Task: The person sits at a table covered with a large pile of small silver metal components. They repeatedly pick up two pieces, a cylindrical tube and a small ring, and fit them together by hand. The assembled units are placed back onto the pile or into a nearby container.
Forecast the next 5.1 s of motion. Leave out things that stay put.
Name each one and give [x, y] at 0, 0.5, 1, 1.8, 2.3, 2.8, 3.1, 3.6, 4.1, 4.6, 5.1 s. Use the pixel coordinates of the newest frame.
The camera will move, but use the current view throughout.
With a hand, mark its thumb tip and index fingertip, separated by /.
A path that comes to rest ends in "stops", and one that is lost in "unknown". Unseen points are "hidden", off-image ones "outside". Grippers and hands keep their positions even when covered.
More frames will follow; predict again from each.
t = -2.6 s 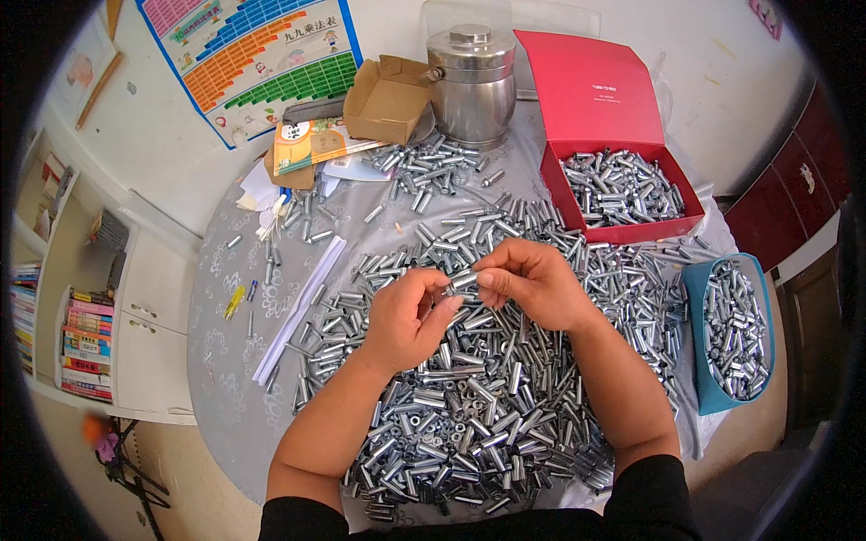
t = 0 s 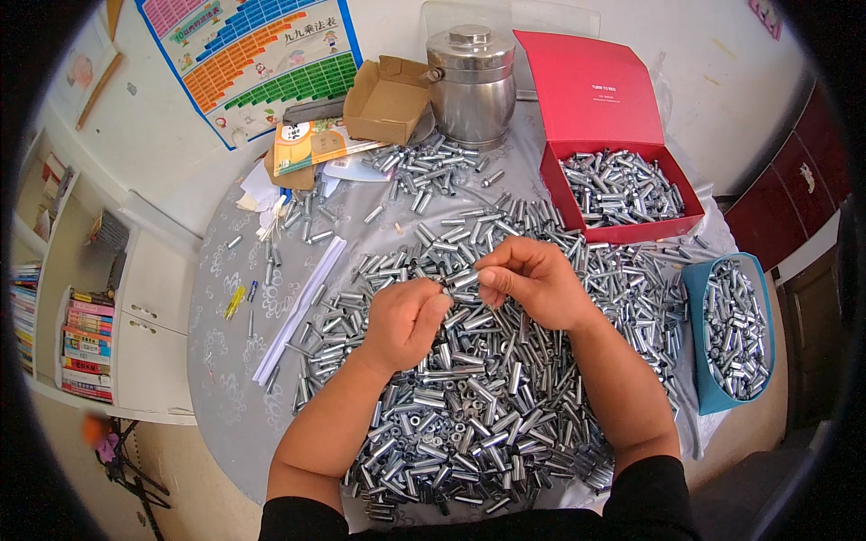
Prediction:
silver sleeve anchor bolt: [463, 280] [465, 279] [465, 279] [464, 287] [456, 290] [517, 292] hidden hidden hidden hidden hidden
left hand: [443, 299]/[442, 287] [447, 295]/[444, 295] [451, 301]/[441, 283] [462, 306]/[453, 284] [443, 302]/[441, 294] [418, 297]/[420, 304] [400, 278]/[407, 285] [407, 266]/[404, 261] [407, 261]/[403, 255] stops

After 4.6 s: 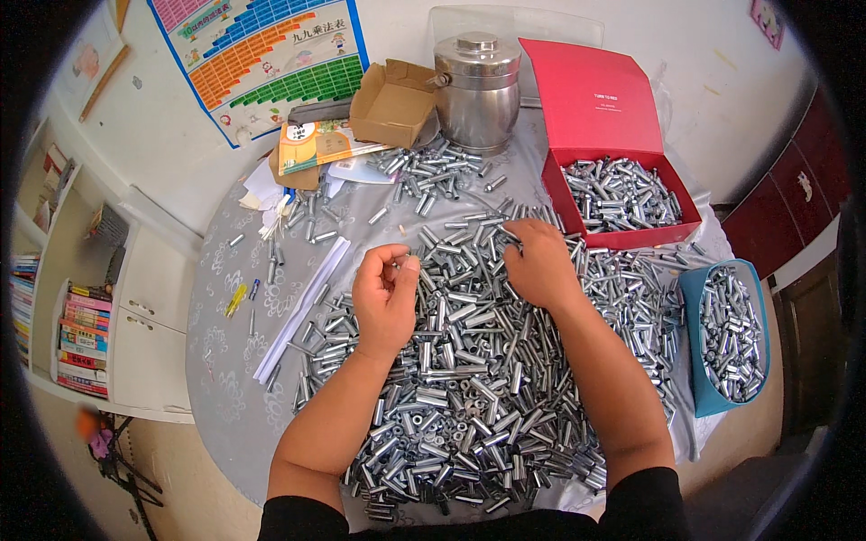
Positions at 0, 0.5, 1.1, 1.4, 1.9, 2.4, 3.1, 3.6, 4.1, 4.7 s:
silver sleeve anchor bolt: hidden hidden [463, 254] [460, 276] [458, 273] [459, 274] [459, 272] [459, 271] [459, 271] [456, 280]
left hand: [414, 261]/[407, 253] [412, 262]/[407, 254] [447, 285]/[440, 244] [451, 293]/[452, 267] [442, 282]/[446, 268] [443, 283]/[444, 272] [442, 283]/[446, 270] [441, 281]/[445, 269] [441, 280]/[443, 270] [431, 273]/[433, 292]
right hand: [513, 245]/[509, 227] [502, 245]/[509, 233] [481, 257]/[483, 252] [479, 262]/[484, 273] [478, 268]/[475, 266] [477, 273]/[473, 268] [479, 271]/[474, 264] [480, 267]/[473, 262] [481, 272]/[475, 262] [477, 294]/[468, 269]

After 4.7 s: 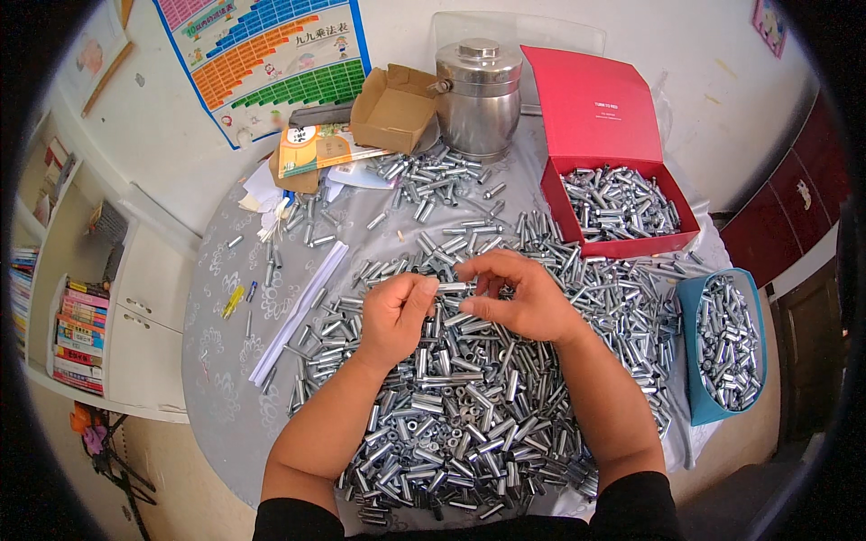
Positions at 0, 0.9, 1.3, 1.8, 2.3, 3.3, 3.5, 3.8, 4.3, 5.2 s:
left hand: [429, 279]/[431, 298] [425, 289]/[427, 285] [410, 294]/[409, 308] [414, 289]/[412, 303] [417, 288]/[415, 298] [427, 280]/[434, 279] stops
right hand: [474, 301]/[465, 276] [479, 291]/[479, 291] [516, 243]/[510, 238] [524, 229]/[524, 224] [499, 246]/[490, 224] [469, 275]/[461, 264] [467, 272]/[460, 261] [466, 278]/[460, 269] stops

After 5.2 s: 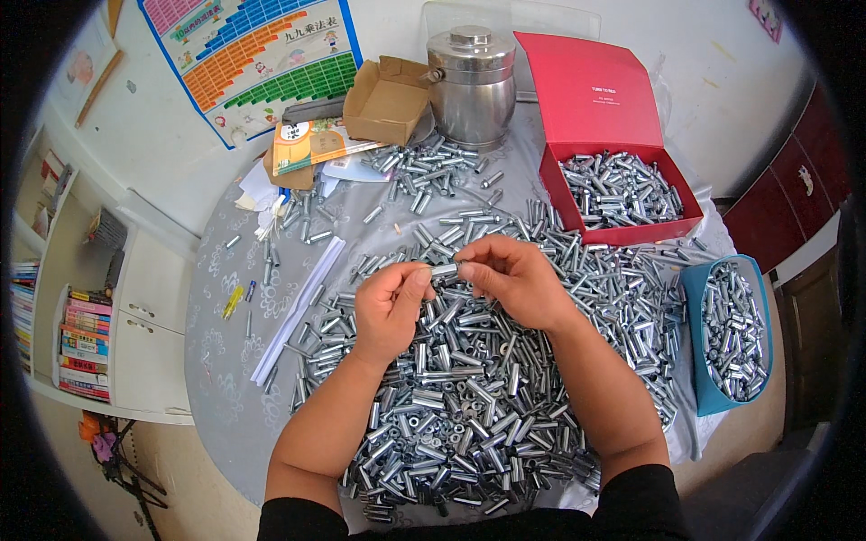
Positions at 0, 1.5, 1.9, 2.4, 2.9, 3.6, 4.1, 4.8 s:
left hand: [422, 273]/[429, 272] [393, 281]/[403, 300] [385, 274]/[397, 291] [389, 271]/[401, 289] [391, 270]/[402, 289] [420, 275]/[421, 255] [443, 286]/[440, 266] [428, 277]/[429, 263]
right hand: [464, 268]/[460, 264] [554, 228]/[534, 235] [508, 220]/[501, 212] [497, 217]/[483, 201] [494, 218]/[492, 211] [463, 281]/[467, 269] [469, 239]/[467, 262] [459, 257]/[461, 268]

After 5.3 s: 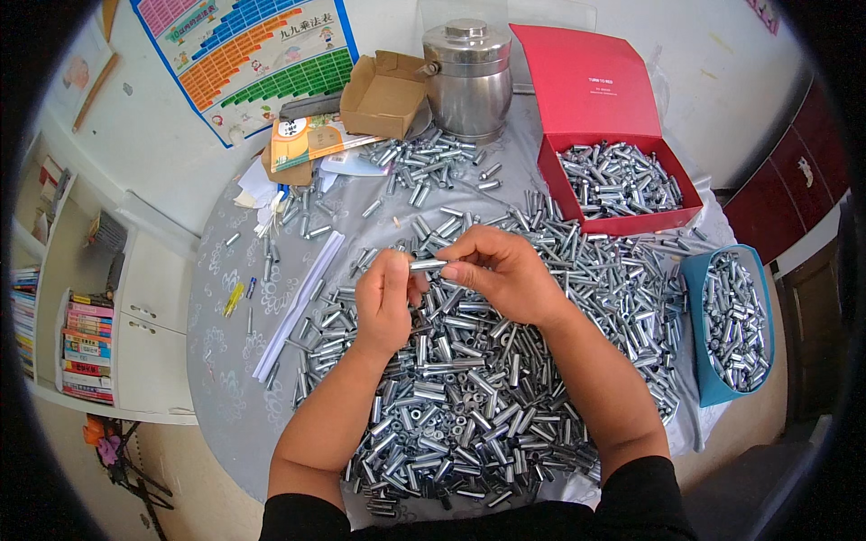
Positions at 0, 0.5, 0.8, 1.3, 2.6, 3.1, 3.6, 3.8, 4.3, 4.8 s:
silver sleeve anchor bolt: [428, 265] [437, 259] [439, 261] [437, 264] [437, 261] [436, 263] [443, 265] [432, 261] [476, 254] hidden
left hand: [411, 261]/[420, 265] [424, 268]/[428, 265] [421, 266]/[428, 276] [412, 260]/[422, 285] [413, 258]/[426, 284] [412, 256]/[425, 284] [418, 259]/[429, 283] [408, 256]/[421, 281] [402, 266]/[410, 283] [447, 327]/[454, 311]
right hand: [448, 270]/[445, 260] [454, 265]/[446, 255] [454, 264]/[447, 250] [453, 266]/[448, 255] [456, 262]/[453, 254] [456, 270]/[452, 252] [454, 281]/[448, 254] [463, 266]/[457, 240] [487, 253]/[486, 252] [507, 217]/[495, 229]

